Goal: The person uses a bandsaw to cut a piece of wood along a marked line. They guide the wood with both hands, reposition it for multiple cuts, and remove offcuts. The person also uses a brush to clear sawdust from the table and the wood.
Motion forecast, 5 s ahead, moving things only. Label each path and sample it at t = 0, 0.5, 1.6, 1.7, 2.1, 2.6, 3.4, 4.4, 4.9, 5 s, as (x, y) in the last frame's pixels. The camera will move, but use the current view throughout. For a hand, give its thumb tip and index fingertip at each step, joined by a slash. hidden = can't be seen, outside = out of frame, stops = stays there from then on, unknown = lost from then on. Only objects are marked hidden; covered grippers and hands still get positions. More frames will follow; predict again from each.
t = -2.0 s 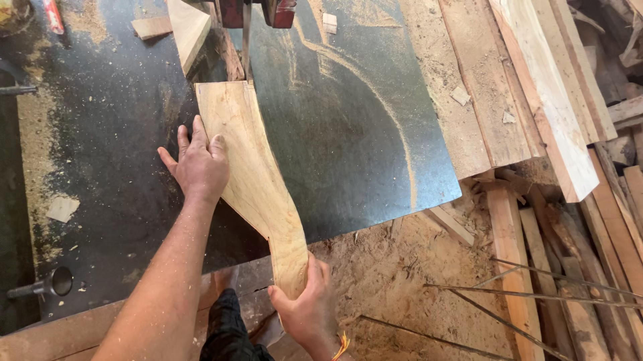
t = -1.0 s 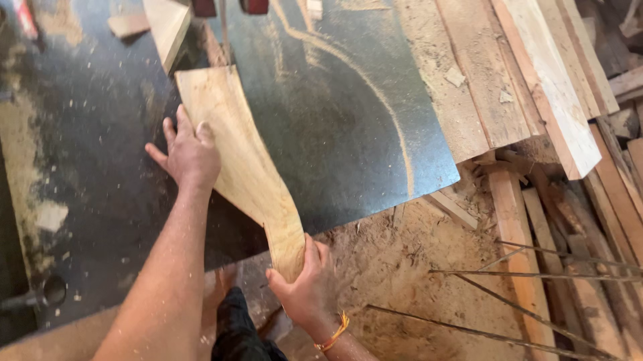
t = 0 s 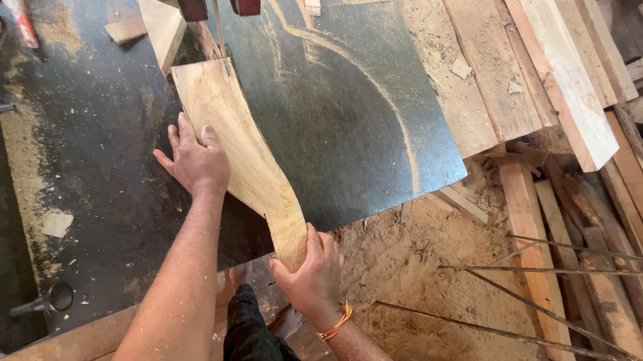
curved pale wood workpiece: (247, 162) (244, 159) (245, 147) (244, 147) (239, 140) (237, 137) (238, 132) (234, 124) stops
left hand: (207, 130)/(180, 115) (218, 147)/(182, 130) (214, 133)/(179, 116) (214, 131)/(179, 115) (209, 126)/(175, 110) (206, 122)/(171, 105) (207, 117)/(173, 102) (202, 107)/(168, 91) (198, 104)/(165, 87) (198, 103)/(164, 86)
right hand: (273, 264)/(313, 226) (273, 259)/(310, 218) (275, 245)/(309, 206) (275, 243)/(309, 205) (270, 240)/(305, 201) (265, 236)/(302, 197) (269, 230)/(303, 191) (259, 223)/(297, 186) (254, 221)/(293, 183) (254, 221)/(293, 183)

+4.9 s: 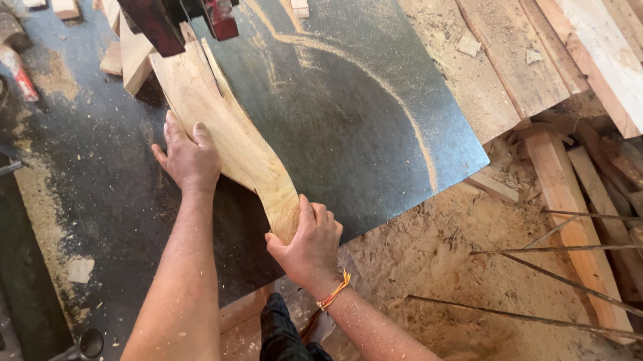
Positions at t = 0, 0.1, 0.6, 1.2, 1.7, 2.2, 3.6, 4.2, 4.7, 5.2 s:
curved pale wood workpiece: (233, 139) (233, 139) (236, 139) (234, 134) (233, 134) (242, 153) (307, 168) (298, 154) (304, 145) (326, 155)
left hand: (200, 126)/(166, 114) (199, 126)/(165, 114) (203, 128)/(168, 117) (200, 122)/(165, 110) (199, 120)/(164, 109) (210, 141)/(174, 129) (268, 264)/(215, 237) (326, 255)/(255, 228) (189, 241)/(163, 231) (98, 110)/(65, 79)
right hand: (269, 238)/(304, 194) (269, 238)/(304, 195) (278, 236)/(308, 192) (272, 232)/(304, 190) (269, 233)/(301, 189) (281, 253)/(313, 208) (328, 168)/(346, 135) (320, 135)/(320, 113) (324, 141)/(332, 117) (340, 178)/(346, 158)

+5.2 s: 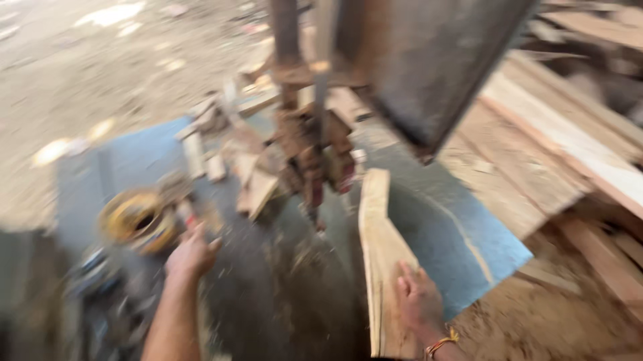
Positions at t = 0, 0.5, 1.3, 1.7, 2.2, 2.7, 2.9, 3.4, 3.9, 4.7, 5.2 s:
curved pale wood workpiece: (386, 261) (388, 257) (373, 246) (381, 246) (379, 246) (376, 245) (376, 247) (378, 245) (377, 245) (385, 247) (386, 249)
paintbrush with red handle: (181, 204) (190, 210) (89, 215) (110, 221) (129, 226) (102, 232) (110, 239) (247, 149) (272, 137) (286, 230) (286, 221)
left hand: (221, 239)/(200, 220) (208, 227)/(194, 231) (62, 235)/(73, 240) (113, 225)/(115, 219) (113, 224)/(118, 220) (70, 245)/(81, 256) (84, 252)/(94, 262) (194, 166)/(208, 181) (230, 146)/(243, 163) (259, 247)/(268, 254) (260, 235)/(266, 243)
right hand: (401, 280)/(403, 262) (406, 281)/(408, 263) (388, 262)/(391, 243) (379, 276)/(398, 258) (390, 276)/(408, 260) (392, 274)/(411, 259) (391, 274)/(408, 260) (390, 276)/(409, 261) (389, 275)/(409, 261) (386, 278)/(406, 263) (384, 279)/(405, 264)

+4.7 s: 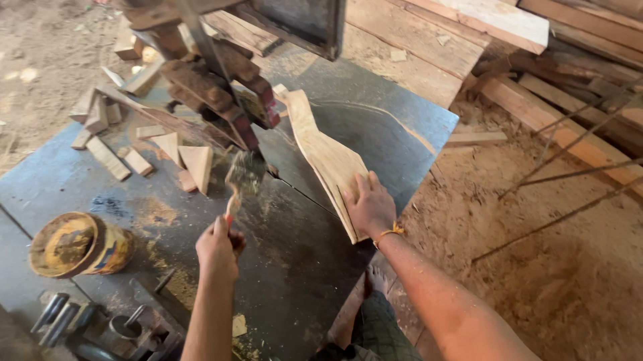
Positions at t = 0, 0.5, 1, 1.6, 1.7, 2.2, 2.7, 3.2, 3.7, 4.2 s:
curved pale wood workpiece: (330, 162) (331, 163) (331, 161) (327, 160) (326, 160) (324, 162) (323, 163) (330, 145) (336, 157) (336, 157)
paintbrush with red handle: (237, 191) (228, 183) (224, 189) (231, 212) (235, 212) (216, 170) (248, 215) (300, 209) (304, 162) (250, 146)
left hand: (220, 218)/(231, 221) (214, 207)/(225, 212) (214, 210)/(212, 204) (206, 231)/(217, 240) (217, 235)/(223, 242) (207, 181)/(204, 181) (250, 247)/(240, 229) (337, 233)/(314, 231) (357, 248)/(333, 245) (346, 263)/(333, 270)
right hand: (346, 192)/(359, 173) (345, 194)/(358, 174) (345, 195)/(358, 176) (347, 194)/(360, 175) (348, 193)/(359, 175) (348, 191)/(359, 173) (338, 196)/(354, 170) (346, 190)/(348, 167) (326, 162)/(319, 158) (286, 133)/(268, 139)

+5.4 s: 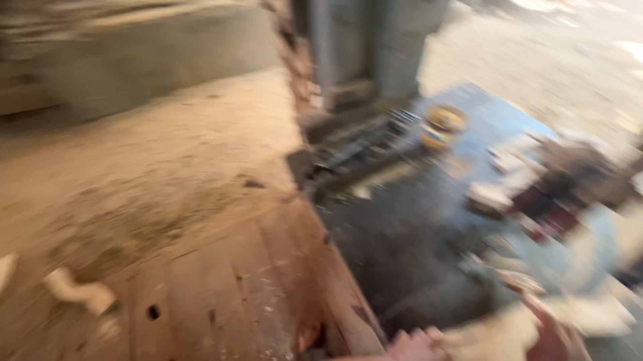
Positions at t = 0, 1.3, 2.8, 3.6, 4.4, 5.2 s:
curved pale wood workpiece: (502, 329) (516, 343) (517, 295) (499, 290) stops
paintbrush with red handle: (502, 276) (445, 174) stops
left hand: (443, 356)/(450, 340) (333, 322)/(333, 312) (430, 353)/(436, 290) (428, 350)/(433, 292) (427, 349)/(431, 289) (426, 339)/(430, 284)
right hand: (530, 320)/(522, 296) (386, 223)/(398, 222) (492, 320)/(531, 344) (490, 318)/(527, 338) stops

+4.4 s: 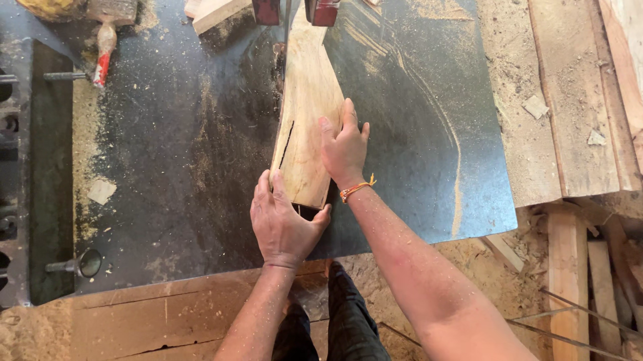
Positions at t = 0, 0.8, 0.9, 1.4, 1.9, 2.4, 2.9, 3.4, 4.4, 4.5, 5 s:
curved pale wood workpiece: (309, 103) (308, 102) (309, 101) (307, 99) (306, 94) (306, 90) (307, 86) (305, 84) (312, 80) stops
left hand: (326, 209)/(273, 170) (317, 205)/(266, 167) (318, 205)/(265, 167) (315, 202)/(265, 162) (310, 199)/(261, 157) (307, 196)/(259, 153) (309, 191)/(261, 148) (308, 186)/(260, 147) (305, 183)/(262, 144) (305, 185)/(261, 144) (312, 182)/(263, 141)
right hand: (322, 120)/(349, 100) (320, 118)/(348, 101) (319, 119)/(347, 102) (317, 115)/(344, 95) (316, 112)/(334, 91) (315, 109)/(346, 87) (314, 106)/(345, 84) (314, 103)/(344, 79) (310, 102)/(341, 78) (310, 102)/(340, 79) (311, 96)/(340, 73)

